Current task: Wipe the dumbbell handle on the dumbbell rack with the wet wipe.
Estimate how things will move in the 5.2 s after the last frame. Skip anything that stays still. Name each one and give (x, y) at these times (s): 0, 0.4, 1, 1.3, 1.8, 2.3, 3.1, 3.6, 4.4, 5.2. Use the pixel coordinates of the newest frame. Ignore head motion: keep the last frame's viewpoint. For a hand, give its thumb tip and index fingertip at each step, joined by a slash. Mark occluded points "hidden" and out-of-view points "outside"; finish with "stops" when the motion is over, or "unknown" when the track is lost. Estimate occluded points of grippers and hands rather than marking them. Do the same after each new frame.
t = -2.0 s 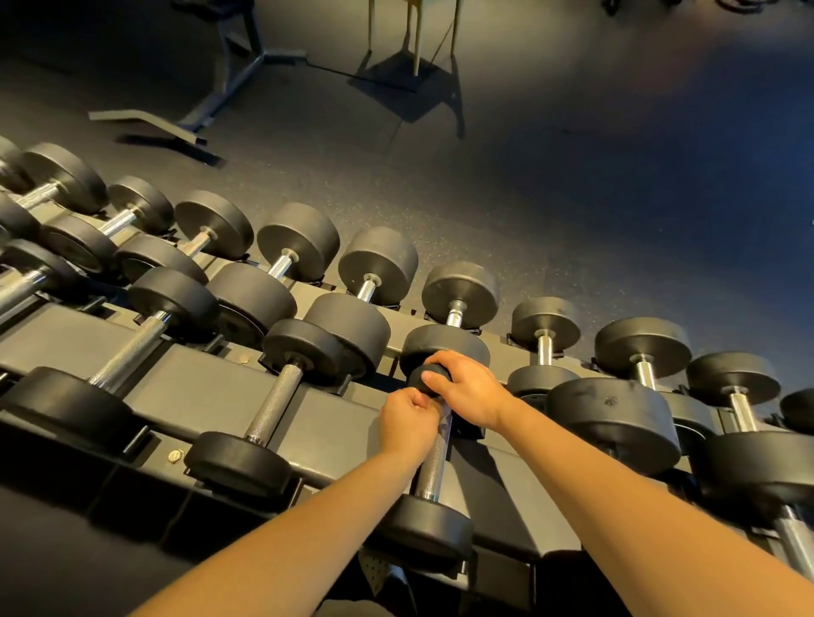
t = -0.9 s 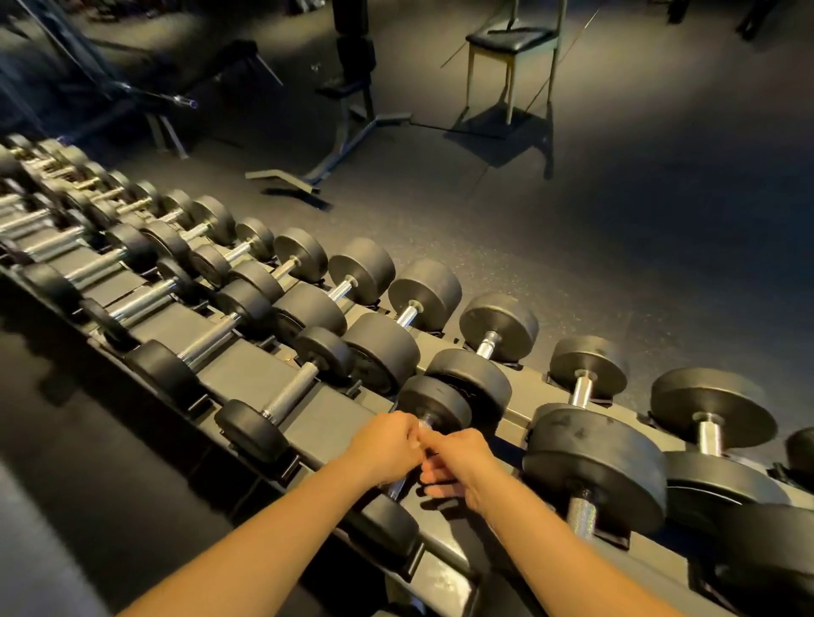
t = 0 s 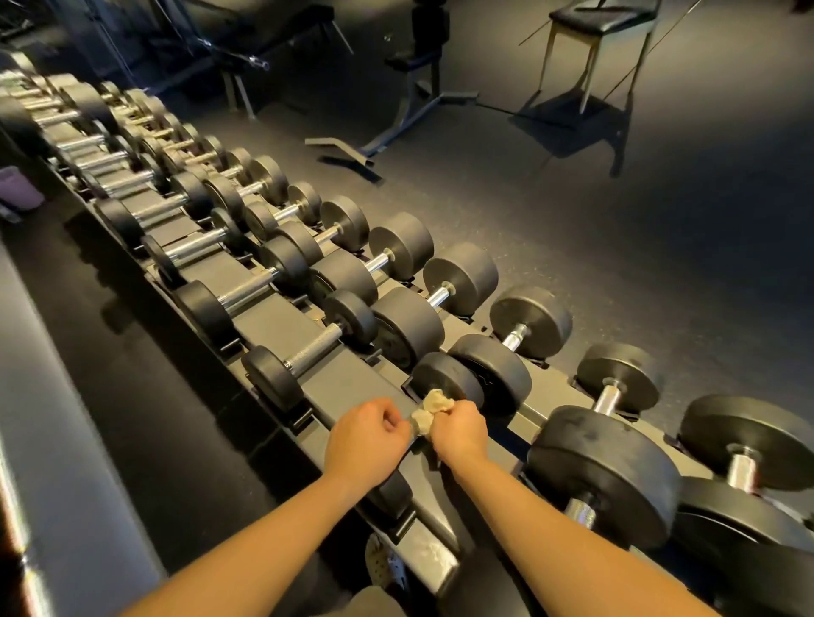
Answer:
crumpled wet wipe: (431, 410) (436, 415) (433, 422) (421, 426) (430, 428) (411, 408) (397, 418) (412, 406) (327, 372) (289, 359)
left hand: (405, 423)/(400, 433) (395, 419)/(393, 432) (379, 415)/(375, 411) (398, 450)/(370, 411) (397, 448)/(373, 415) (396, 447)/(373, 416) (390, 449)/(365, 406) (392, 450)/(368, 409) (326, 372)/(329, 382) (293, 383)/(264, 342)
right hand: (438, 412)/(441, 417) (443, 409)/(438, 412) (446, 424)/(438, 421) (420, 445)/(413, 450) (419, 445)/(412, 452) (417, 418)/(417, 394) (413, 428)/(406, 413) (423, 435)/(415, 405) (336, 361)/(333, 365) (293, 363)/(288, 359)

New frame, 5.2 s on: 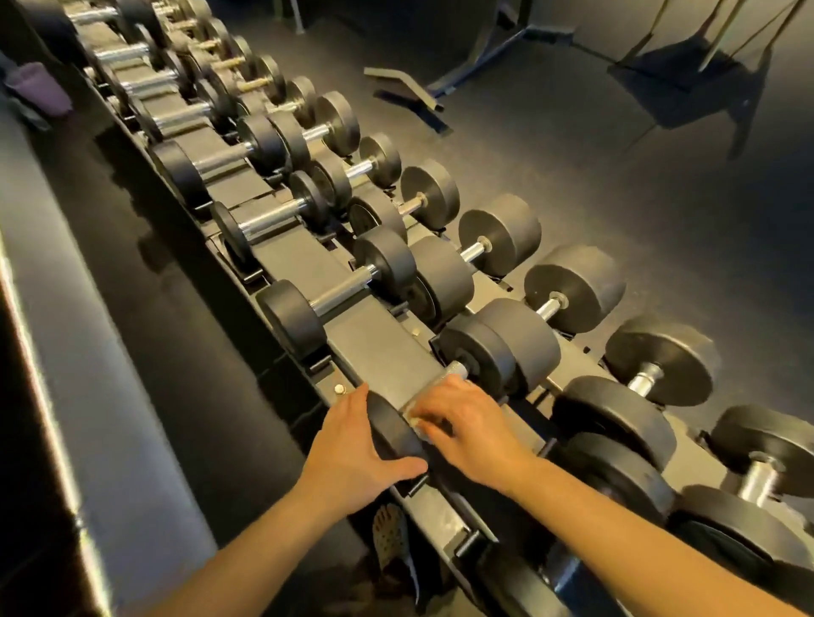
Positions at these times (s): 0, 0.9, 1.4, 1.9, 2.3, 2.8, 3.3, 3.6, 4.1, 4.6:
crumpled wet wipe: (415, 419) (404, 409) (399, 404) (429, 398) (464, 375) (447, 373) (471, 379) (462, 356) (426, 390) (451, 340)
left hand: (430, 463)/(374, 380) (426, 457)/(372, 380) (428, 462)/(380, 387) (424, 465)/(379, 386) (393, 422)/(373, 394) (391, 422)/(380, 396) (391, 419)/(382, 398) (390, 414)/(381, 396) (401, 385)/(394, 384) (453, 342)/(453, 338)
right hand: (420, 425)/(413, 418) (414, 440)/(408, 428) (411, 412)/(417, 421) (437, 407)/(435, 419) (467, 370)/(467, 374) (456, 366)/(453, 376) (464, 375)/(465, 381) (458, 348)/(475, 371) (433, 384)/(444, 407) (493, 357)/(479, 365)

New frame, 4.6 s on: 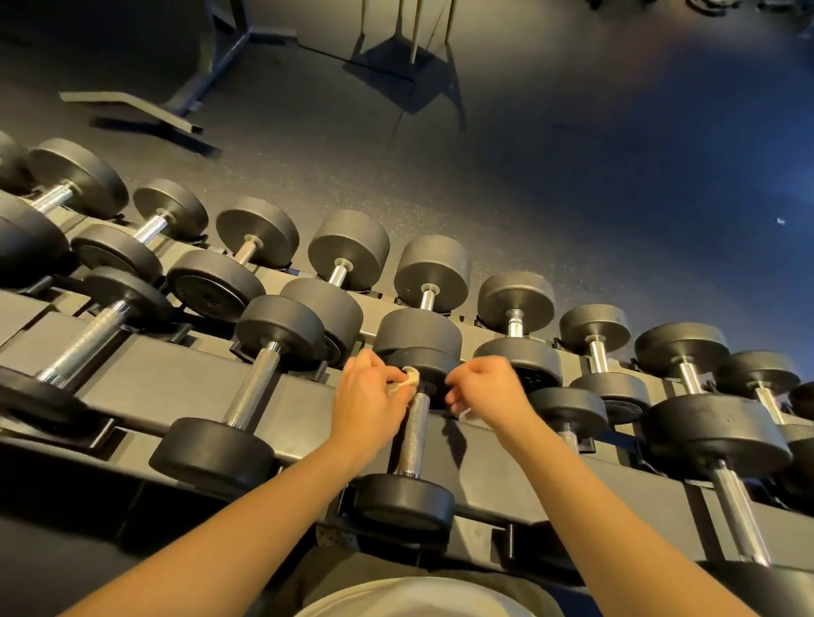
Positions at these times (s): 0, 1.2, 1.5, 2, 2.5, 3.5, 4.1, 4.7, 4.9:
crumpled wet wipe: (407, 379) (406, 435) (406, 393) (415, 390) (408, 425) hidden hidden (438, 413) (428, 407)
left hand: (412, 380)/(406, 375) (415, 430)/(401, 440) (406, 392)/(407, 394) (416, 394)/(409, 408) (415, 423)/(402, 431) (430, 416)/(435, 409) (439, 422)/(436, 416) (429, 412)/(431, 402) (429, 406)/(439, 409)
right hand: (454, 374)/(446, 388) (427, 355)/(435, 359) (419, 364)/(436, 359) (421, 363)/(435, 360) (423, 366)/(434, 360) (443, 362)/(439, 345) (457, 367)/(448, 347) (459, 393)/(461, 376) (426, 415)/(429, 402)

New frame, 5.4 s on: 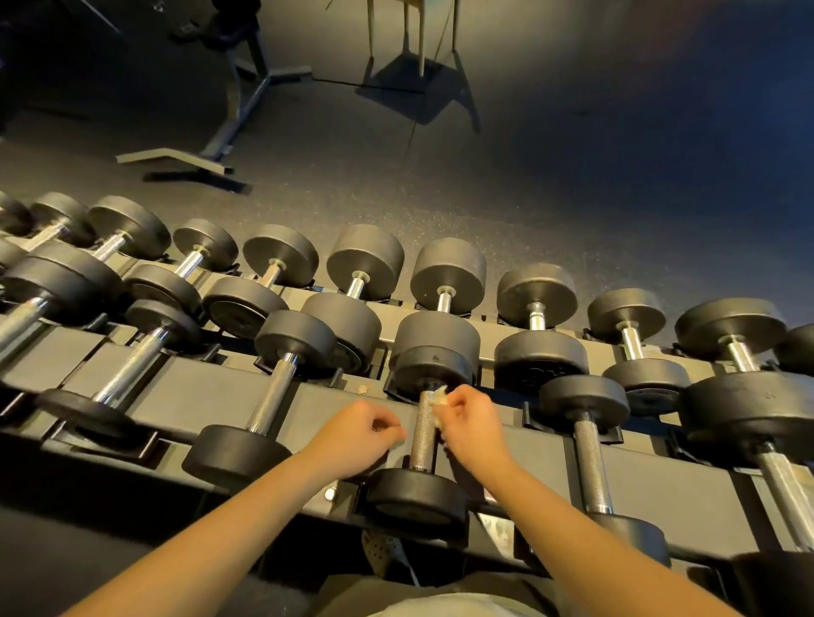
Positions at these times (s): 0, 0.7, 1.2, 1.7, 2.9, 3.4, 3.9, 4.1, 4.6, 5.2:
crumpled wet wipe: (439, 398) (445, 417) (413, 402) (287, 372) hidden (282, 421) (246, 414) (265, 393) (266, 388) (256, 374)
left hand: (406, 429)/(404, 433) (414, 457)/(412, 469) (365, 421)/(371, 421) (193, 416)/(192, 409) (187, 418)/(210, 420) (192, 419)/(216, 426) stops
right hand: (438, 400)/(438, 408) (446, 411)/(446, 423) (412, 411)/(413, 411) (289, 372)/(283, 378) (264, 434)/(256, 435) (278, 438)/(271, 435) (252, 408)/(250, 407) (264, 378)/(264, 378) (276, 391)/(265, 374) (274, 381)/(266, 368)

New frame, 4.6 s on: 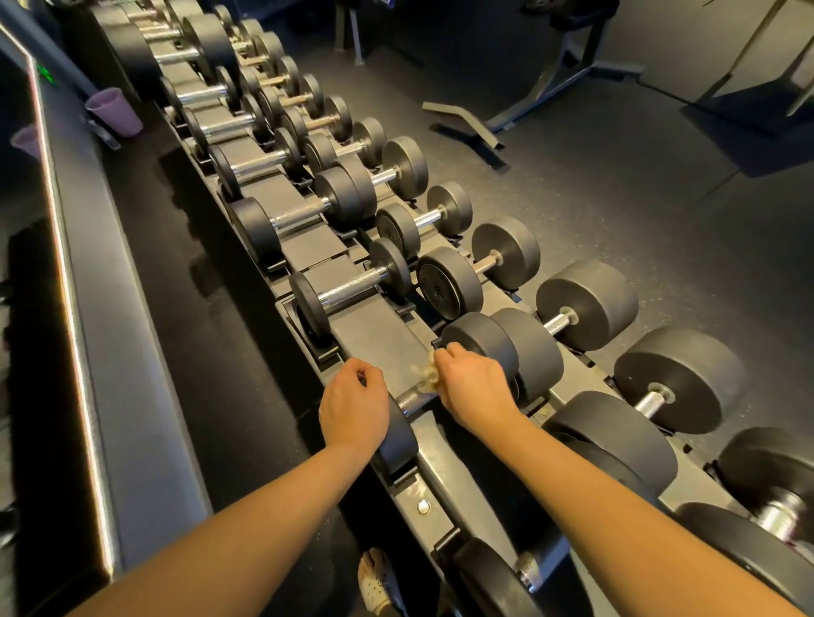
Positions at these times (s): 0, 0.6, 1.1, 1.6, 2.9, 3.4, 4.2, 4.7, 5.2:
crumpled wet wipe: (429, 374) (428, 356) (453, 366) (450, 390) (417, 321) (415, 386) (445, 352) (455, 361) (441, 330)
left hand: (368, 365)/(378, 380) (368, 365)/(378, 380) (368, 366)/(378, 385) (369, 366)/(378, 384) (419, 338)/(417, 347) (425, 383)/(420, 380) (454, 363)/(456, 357) (465, 355)/(470, 377) (449, 333)/(435, 347)
right hand: (435, 383)/(435, 362) (438, 372)/(439, 357) (453, 375)/(456, 372) (454, 393)/(454, 394) (453, 360)/(450, 339) (446, 329)/(488, 308) (478, 316)/(486, 309) (481, 318)/(483, 309) (505, 341)/(502, 331)

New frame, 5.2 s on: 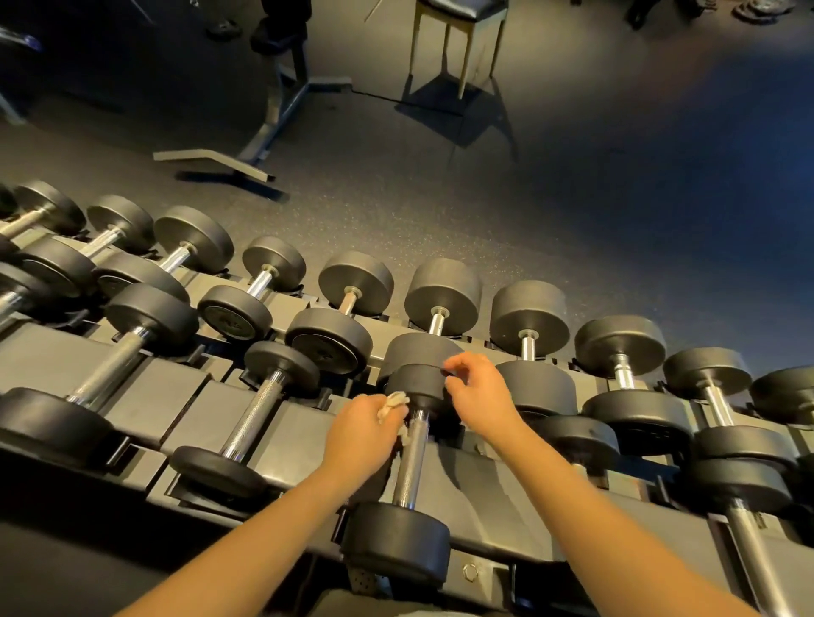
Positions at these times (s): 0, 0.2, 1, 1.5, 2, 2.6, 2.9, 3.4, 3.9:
crumpled wet wipe: (393, 403) (422, 421) (414, 417) (428, 419) (406, 420) (413, 425) (425, 412) (417, 436) (419, 430)
left hand: (402, 401)/(398, 424) (427, 403)/(424, 414) (403, 415)/(405, 411) (394, 396)/(403, 400) (432, 374)/(428, 361) stops
right hand: (450, 377)/(441, 369) (428, 430)/(428, 416) (431, 421)/(431, 417) (425, 431)/(423, 431) (415, 413)/(404, 416) (416, 439)/(422, 435) (420, 412)/(419, 423) (414, 429)/(410, 435) (425, 424)/(426, 456)

